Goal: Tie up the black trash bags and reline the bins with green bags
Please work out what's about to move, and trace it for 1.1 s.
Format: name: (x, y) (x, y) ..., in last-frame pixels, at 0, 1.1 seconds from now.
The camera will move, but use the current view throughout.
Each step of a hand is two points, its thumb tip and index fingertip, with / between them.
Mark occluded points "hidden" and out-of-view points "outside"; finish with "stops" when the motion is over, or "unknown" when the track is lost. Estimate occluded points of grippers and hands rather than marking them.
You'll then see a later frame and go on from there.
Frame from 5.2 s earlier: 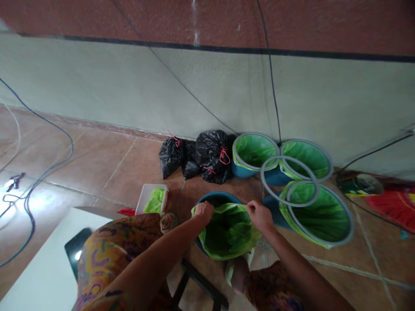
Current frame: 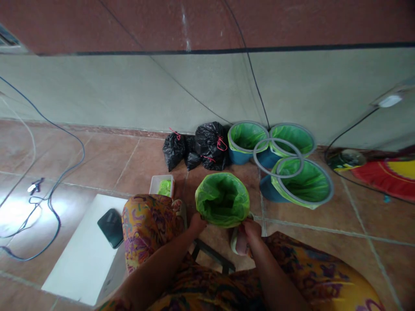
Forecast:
right hand: (241, 220)/(243, 219) (244, 204)/(247, 201)

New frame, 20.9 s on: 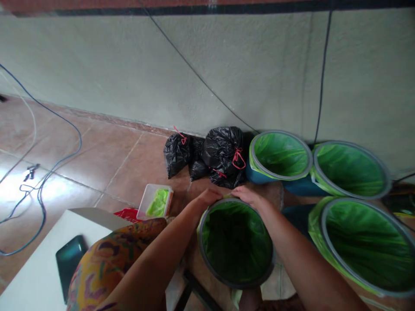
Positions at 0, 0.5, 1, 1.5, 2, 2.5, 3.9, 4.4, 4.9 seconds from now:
green trash bag: (235, 242) (237, 242) (236, 242) (231, 230) (236, 224) (233, 225) (224, 219) stops
blue plastic bin: (235, 244) (237, 245) (236, 245) (230, 233) (236, 227) (233, 228) (223, 222) stops
gray bin rim ring: (235, 242) (237, 242) (236, 242) (231, 230) (237, 223) (234, 224) (224, 218) stops
left hand: (225, 198)/(224, 203) (212, 193)/(213, 196) (227, 206)/(233, 202) (210, 205)/(208, 204) (224, 200)/(225, 181) (232, 190)/(235, 187) (217, 188)/(219, 182) (234, 187)/(237, 186) (236, 189)/(235, 188)
right hand: (229, 195)/(232, 199) (243, 197)/(241, 199) (244, 208)/(240, 203) (265, 230)/(268, 225) (258, 202)/(261, 193) (256, 200)/(257, 198) (253, 193)/(246, 196) unknown

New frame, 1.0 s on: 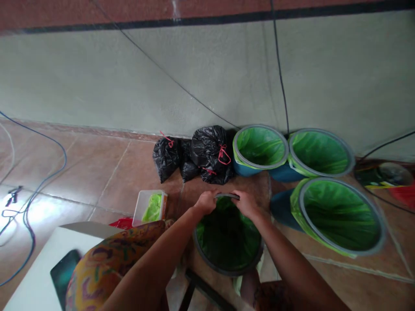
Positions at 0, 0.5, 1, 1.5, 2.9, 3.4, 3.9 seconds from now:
green trash bag: (228, 234) (223, 224) (226, 217) (225, 219) (215, 214) stops
blue plastic bin: (228, 237) (223, 227) (226, 219) (225, 221) (215, 217) stops
gray bin rim ring: (228, 234) (223, 224) (227, 216) (225, 218) (216, 213) stops
left hand: (216, 202)/(222, 197) (201, 203)/(200, 203) (213, 196)/(211, 179) (220, 186)/(223, 183) (206, 186)/(208, 180) (221, 184)/(225, 182) (223, 185)/(223, 184)
right hand: (233, 201)/(228, 197) (253, 219)/(256, 214) (244, 194)/(246, 185) (242, 193)/(244, 190) (239, 187)/(234, 191) unknown

